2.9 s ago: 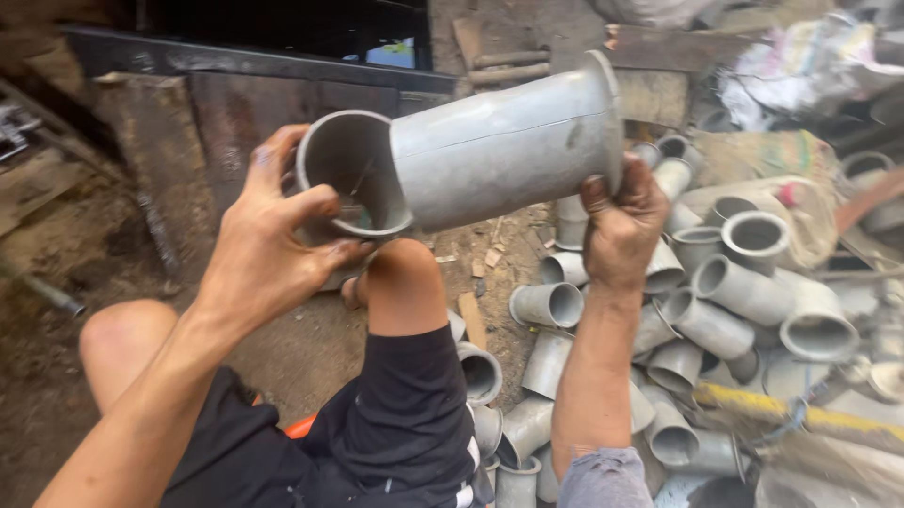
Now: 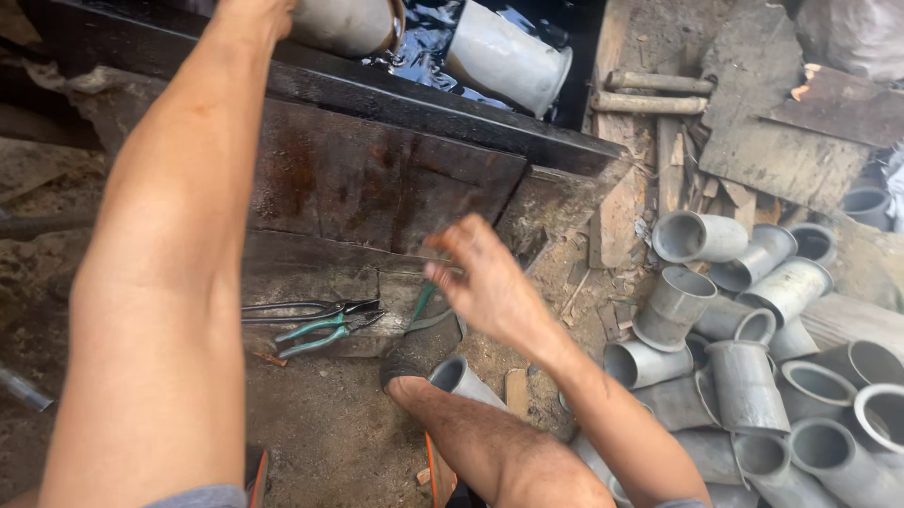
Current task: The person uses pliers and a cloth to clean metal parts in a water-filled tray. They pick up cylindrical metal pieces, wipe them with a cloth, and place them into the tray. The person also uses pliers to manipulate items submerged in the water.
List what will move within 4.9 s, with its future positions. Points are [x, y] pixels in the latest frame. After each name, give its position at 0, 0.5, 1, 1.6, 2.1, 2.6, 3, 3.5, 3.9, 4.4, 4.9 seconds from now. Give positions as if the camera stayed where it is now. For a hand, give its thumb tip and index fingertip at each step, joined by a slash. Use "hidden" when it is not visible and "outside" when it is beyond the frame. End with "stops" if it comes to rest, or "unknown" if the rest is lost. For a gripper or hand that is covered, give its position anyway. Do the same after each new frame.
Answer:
teal-handled pliers: [328, 330] [328, 330] [328, 330] [328, 330] [350, 349] [338, 357] [348, 340] [330, 374] [287, 430] [328, 334] [285, 345]
long black metal tongs: [314, 310] [314, 310] [314, 310] [314, 310] [314, 310] [298, 320] [293, 333] [316, 334] [324, 358] [401, 337] [365, 337]
right hand: [434, 268]/[435, 245] [452, 332]/[445, 311] [486, 333]/[481, 305] [414, 414]/[424, 391] [373, 401]/[389, 377] [388, 414]/[402, 390] [370, 403]/[387, 378] [400, 381]/[431, 337] [356, 478]/[302, 455] [346, 362]/[356, 373] [322, 357]/[328, 369]

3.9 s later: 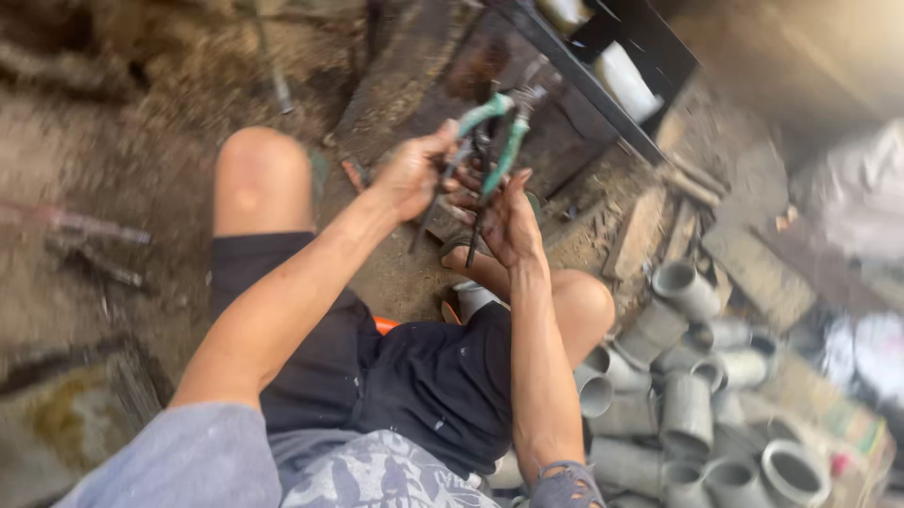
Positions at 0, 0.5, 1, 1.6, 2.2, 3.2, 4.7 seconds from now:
teal-handled pliers: [503, 130] [463, 170] [467, 137] [474, 82] [462, 62] [437, 82] [492, 76]
long black metal tongs: [476, 162] [486, 215] [480, 187] [470, 145] [439, 67] [413, 73] [443, 113]
dirty grey cloth: hidden [186, 273] [230, 269] [206, 14] [524, 154] [447, 132] [479, 130]
left hand: [449, 127]/[455, 153] [332, 83]/[316, 59] [272, 267]/[260, 257] [210, 136]/[201, 130] [477, 96]/[476, 76] [431, 90]/[457, 99] [459, 100]/[456, 94]
right hand: [516, 174]/[472, 173] [472, 185]/[472, 196] [453, 181]/[449, 193] [491, 116]/[482, 134] [460, 123]/[457, 115] [430, 117]/[454, 119] [517, 131]/[505, 113]

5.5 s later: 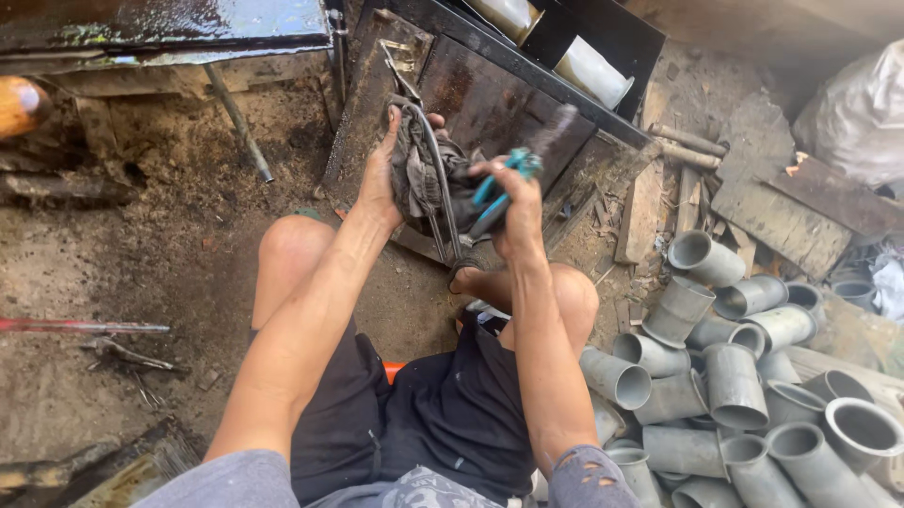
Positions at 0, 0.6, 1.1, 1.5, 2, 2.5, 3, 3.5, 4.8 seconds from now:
teal-handled pliers: [514, 172] [473, 181] [512, 168] [490, 158] [447, 163] [386, 119] [444, 164] [435, 175] [415, 147]
long black metal tongs: [427, 148] [474, 152] [511, 142] [488, 134] [442, 129] [368, 89] [449, 143] [450, 136] [437, 123]
dirty grey cloth: [429, 176] [408, 165] [437, 205] [425, 198] [441, 236] [430, 180] [447, 135] [460, 151] [417, 189]
left hand: [397, 116]/[437, 125] [351, 115]/[412, 134] [431, 219]/[435, 195] [457, 223]/[437, 162] [454, 212]/[440, 163] [407, 161]/[384, 115] [439, 186]/[447, 166] [437, 220]/[417, 161] [431, 195]/[422, 154]
right hand: [491, 166]/[482, 167] [455, 176]/[451, 171] [483, 159]/[486, 160] [462, 153]/[468, 154] [472, 178]/[470, 154] [457, 178]/[445, 174] [473, 165]/[481, 136] [462, 177]/[473, 146] [433, 205]/[428, 180]

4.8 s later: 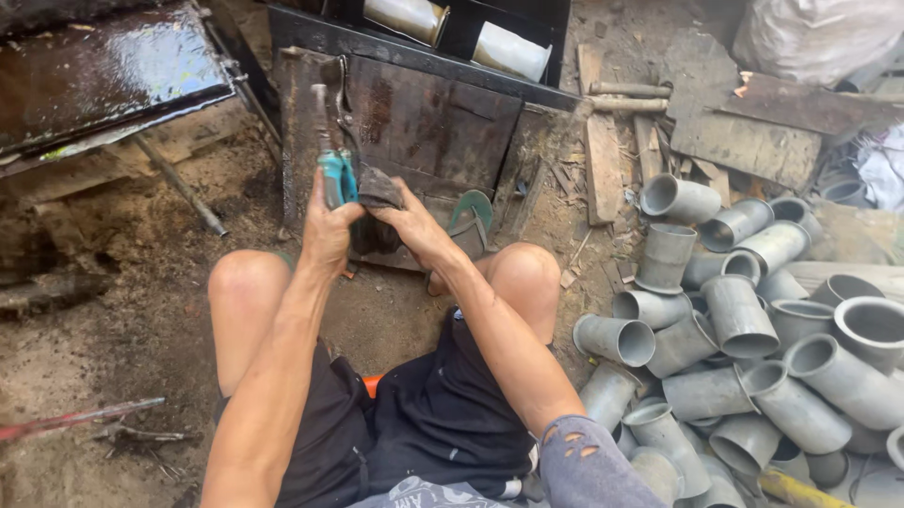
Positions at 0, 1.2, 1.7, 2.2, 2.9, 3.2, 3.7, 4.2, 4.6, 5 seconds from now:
larger flanged metal cylinder: [405, 16] [405, 16] [405, 16] [405, 16] [405, 16] [405, 16] outside outside outside outside
teal-handled pliers: [333, 162] [400, 170] [407, 67] [475, 60] [461, 57] [446, 27] [440, 27] [441, 30] [451, 30] [435, 28]
long black metal tongs: [347, 134] [437, 148] [484, 134] [548, 86] [490, 11] [476, 11] [461, 15] [492, 12] outside [477, 26]
dirty grey cloth: [376, 205] [375, 300] stops
left hand: [361, 203]/[344, 167] [415, 212]/[396, 156] [445, 76]/[445, 73] [509, 57]/[507, 68] [482, 45]/[475, 55] [472, 19]/[462, 32] [464, 15]/[453, 29] [464, 19]/[453, 32] [475, 20]/[466, 32] [460, 17]/[450, 30]
right hand: [364, 212]/[358, 190] [431, 174]/[413, 176] [463, 171]/[462, 158] [484, 187]/[484, 176] [504, 34]/[494, 30] [490, 29]/[479, 26] [489, 32]/[478, 28] [505, 31]/[499, 31] [463, 9]/[467, 18] [492, 52]/[495, 46]

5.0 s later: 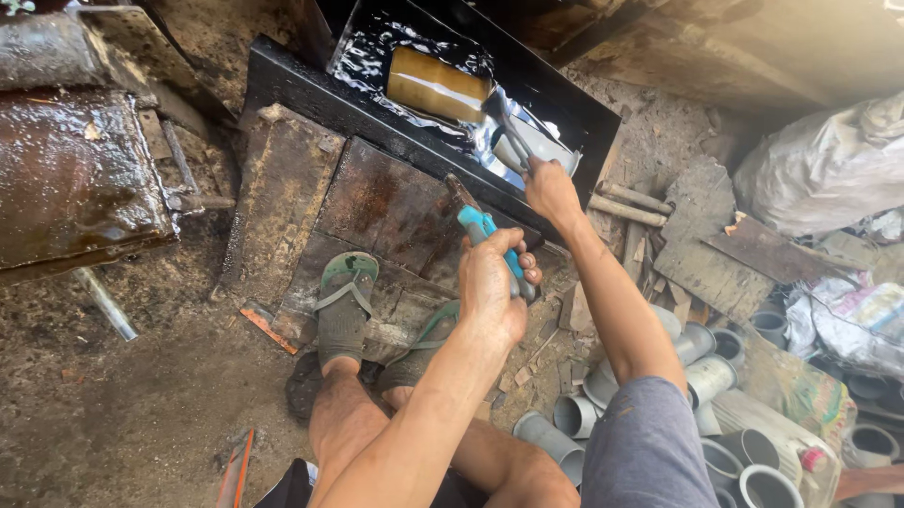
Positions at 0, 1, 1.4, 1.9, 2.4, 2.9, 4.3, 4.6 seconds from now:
long black metal tongs: [514, 138] [597, 166] [597, 144] [574, 147] [579, 159] [590, 181] [584, 185] [598, 206]
left hand: [518, 235]/[499, 234] [515, 242]/[507, 245] [514, 237]/[501, 237] [520, 236]/[506, 236] [513, 237]/[500, 238] [499, 234]/[491, 237] [506, 236]/[499, 240] [511, 239]/[503, 242]
right hand: [523, 175]/[528, 166] [605, 188]/[611, 189] [599, 162]/[611, 150] [585, 162]/[599, 155] [598, 187]/[614, 181] [602, 226]/[604, 224] [595, 221]/[598, 218] [617, 239]/[617, 232]

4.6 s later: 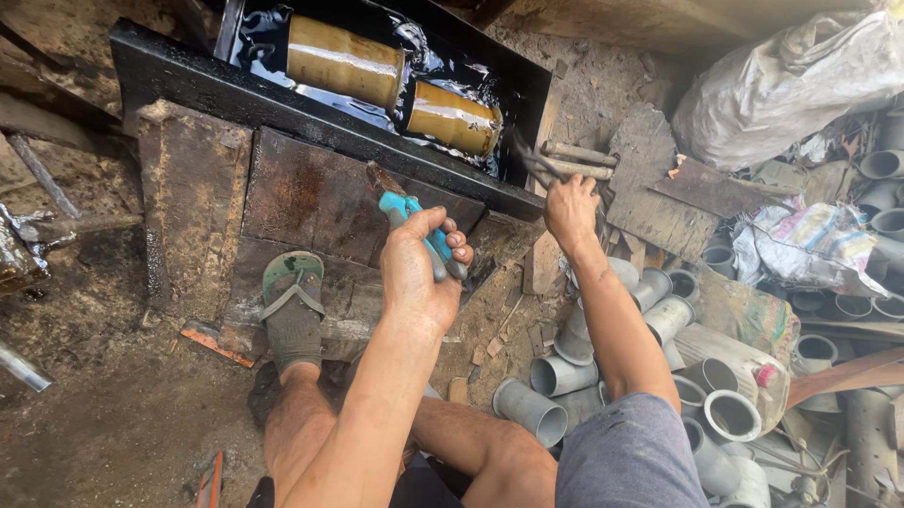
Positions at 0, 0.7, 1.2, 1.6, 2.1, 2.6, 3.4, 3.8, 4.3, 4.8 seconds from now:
smaller flanged metal cylinder: [452, 120] [445, 109] [451, 113] [451, 113] [451, 113] [451, 113] [442, 110] [449, 111] [445, 104] [460, 143]
teal-handled pliers: [405, 213] [398, 211] [380, 208] [374, 217] [360, 215] [361, 203] [352, 207] [376, 211] [386, 207] [389, 205]
long black metal tongs: [538, 165] [477, 130] [397, 82] [384, 85] [382, 88] [369, 65] [476, 94] [465, 119] [474, 117] [520, 173]
left hand: [438, 212]/[431, 217] [427, 207]/[422, 213] [411, 202]/[405, 209] [403, 212]/[399, 217] [388, 208]/[383, 214] [390, 197]/[385, 203] [380, 197]/[374, 202] [402, 203]/[397, 210] [412, 199]/[405, 205] [418, 193]/[412, 198]
right hand: [561, 196]/[560, 189] [489, 156]/[490, 155] [418, 114]/[417, 113] [404, 119]/[402, 116] [396, 113]/[396, 111] [378, 85]/[387, 84] [484, 108]/[484, 101] [476, 136]/[484, 129] [476, 133]/[490, 128] [509, 205]/[507, 194]

